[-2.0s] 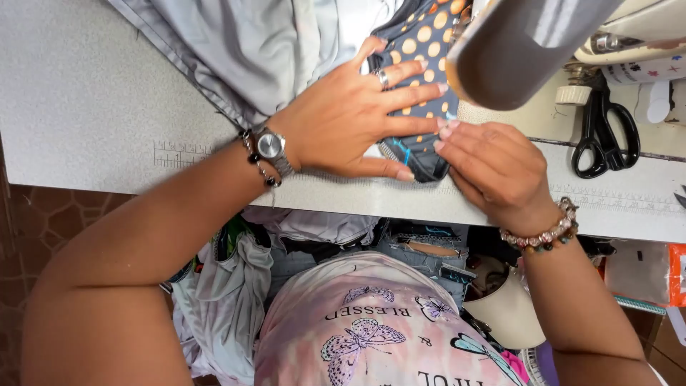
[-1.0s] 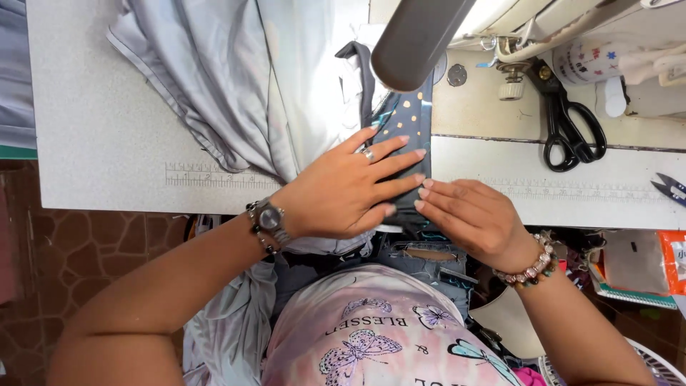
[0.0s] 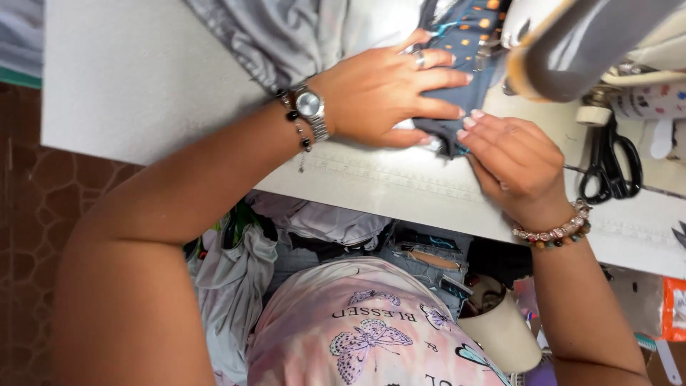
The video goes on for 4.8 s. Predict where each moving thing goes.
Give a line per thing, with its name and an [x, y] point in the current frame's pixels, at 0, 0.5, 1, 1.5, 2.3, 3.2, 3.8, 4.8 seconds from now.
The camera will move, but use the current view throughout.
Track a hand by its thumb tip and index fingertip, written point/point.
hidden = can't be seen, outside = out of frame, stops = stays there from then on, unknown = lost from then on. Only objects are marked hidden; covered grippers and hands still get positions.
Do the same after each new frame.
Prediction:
light grey shirt with dark orange-dotted panel: [359, 27] [337, 56] [344, 55] [367, 47] [339, 57] [342, 19] outside outside
left hand: [427, 138]/[456, 113] [432, 144]/[423, 128] [424, 222]/[417, 180] [426, 214]/[455, 211] [449, 191]/[463, 135] [377, 125]/[382, 132] [446, 144]/[466, 95] [442, 149]/[464, 156]
right hand: [464, 143]/[461, 135] [453, 194]/[443, 188] [449, 158]/[446, 150] [466, 174]/[454, 145] [467, 180]/[457, 169] [473, 119]/[462, 119] [475, 106]/[466, 103] [466, 116]/[467, 104]

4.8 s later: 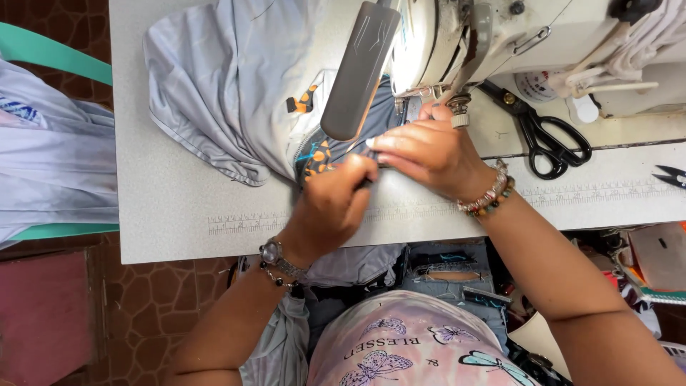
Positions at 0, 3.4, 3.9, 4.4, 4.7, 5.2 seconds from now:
light grey shirt with dark orange-dotted panel: [273, 91] [226, 84] [238, 106] [263, 123] [275, 127] [274, 129]
left hand: [364, 182]/[378, 182] [303, 159]/[306, 120] [319, 174]/[312, 165] [373, 220]/[391, 231] [406, 140]/[394, 110] [414, 139]/[392, 87]
right hand: [377, 154]/[374, 147] [584, 155]/[587, 158] [380, 143]/[378, 139] [390, 160]/[391, 161] [419, 186]/[418, 184] [409, 188]/[406, 184]

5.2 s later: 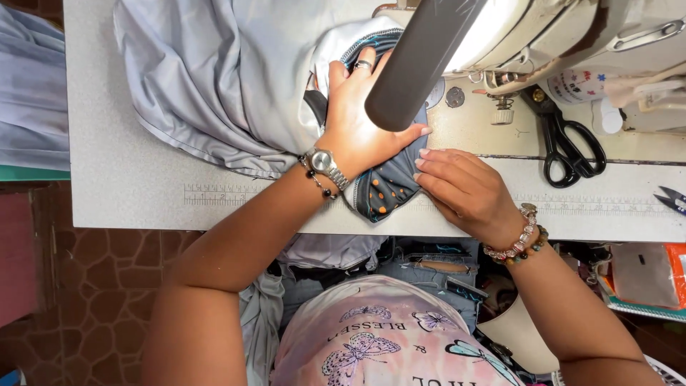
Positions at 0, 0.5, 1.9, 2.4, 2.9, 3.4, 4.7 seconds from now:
light grey shirt with dark orange-dotted panel: [273, 91] [272, 97] [269, 97] [269, 113] [275, 105] [273, 115] [249, 102]
left hand: [431, 127]/[417, 62] [409, 159]/[425, 126] [346, 190]/[324, 195] [358, 201]/[376, 225] [392, 170]/[420, 154] [394, 196]/[422, 167] [353, 125]/[335, 127]
right hand: [422, 183]/[418, 179] [421, 186]/[417, 180] [416, 140]/[417, 142] [397, 184]/[385, 174] [422, 215]/[417, 205] [422, 209]/[419, 202] [428, 110]/[429, 122]

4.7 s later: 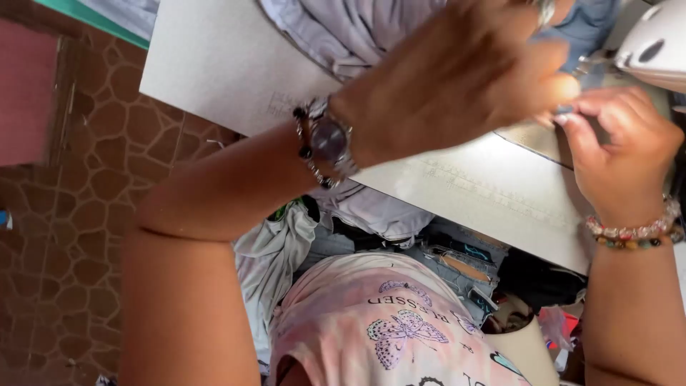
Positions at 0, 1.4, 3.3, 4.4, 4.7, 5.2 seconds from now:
light grey shirt with dark orange-dotted panel: [391, 21] [421, 45] [454, 11] [465, 3] outside outside
blue thread snips: outside outside outside [648, 164] [631, 167] [618, 150]
left hand: [554, 94]/[531, 89] [519, 194]/[538, 137] [603, 88]/[581, 107] [521, 200]/[542, 181] [509, 96]/[520, 97] [539, 118]/[538, 88]
right hand: [573, 109]/[567, 123] [550, 178]/[542, 165] outside [604, 154]/[634, 170] [588, 161]/[613, 172] [585, 149]/[588, 155]

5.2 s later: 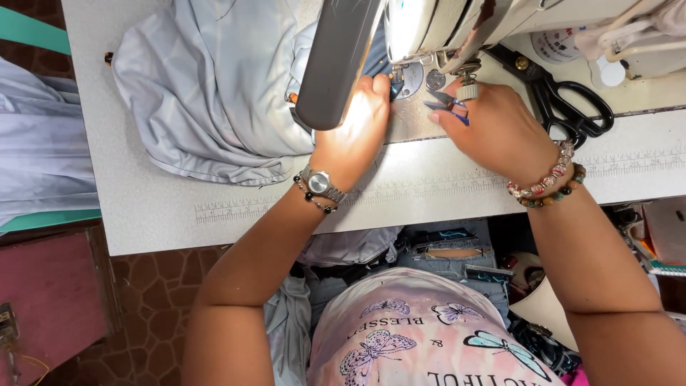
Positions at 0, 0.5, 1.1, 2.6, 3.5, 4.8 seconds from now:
light grey shirt with dark orange-dotted panel: [247, 91] [245, 93] [243, 91] [245, 93] [247, 87] [259, 104]
blue thread snips: [450, 105] [428, 88] [427, 90] hidden [496, 95] [496, 95]
left hand: [396, 109]/[374, 93] [378, 104]/[372, 104] [369, 87]/[368, 100] [402, 246]/[384, 210] [373, 152]/[391, 123] [385, 150]/[371, 145]
right hand: [442, 113]/[451, 114] [427, 104]/[433, 78] [427, 109]/[438, 92] [460, 98]/[469, 80] [426, 139]/[420, 136] [445, 138]/[438, 145]

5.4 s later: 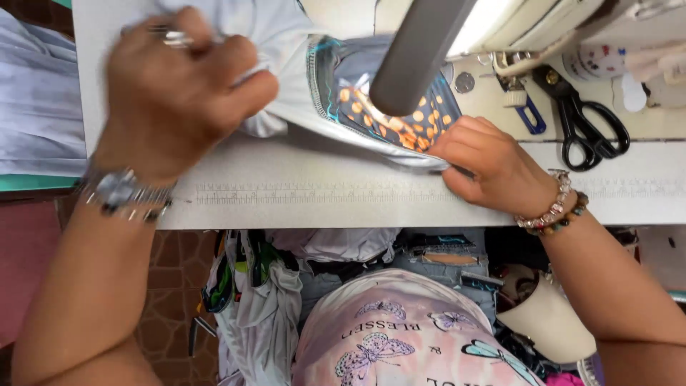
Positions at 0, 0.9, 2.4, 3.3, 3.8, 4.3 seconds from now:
light grey shirt with dark orange-dotted panel: [295, 80] [295, 110] [294, 86] [279, 90] [285, 107] [277, 108]
left hand: [207, 52]/[236, 85] [434, 141]/[417, 135] [403, 215]/[413, 151] [363, 142]/[388, 133] [450, 126]/[432, 98] [416, 97]/[424, 85]
right hand: [448, 161]/[432, 157] [463, 122]/[456, 113] [473, 164]/[434, 149] [443, 156]/[434, 148] [453, 106]/[458, 96] [453, 102]/[475, 94]

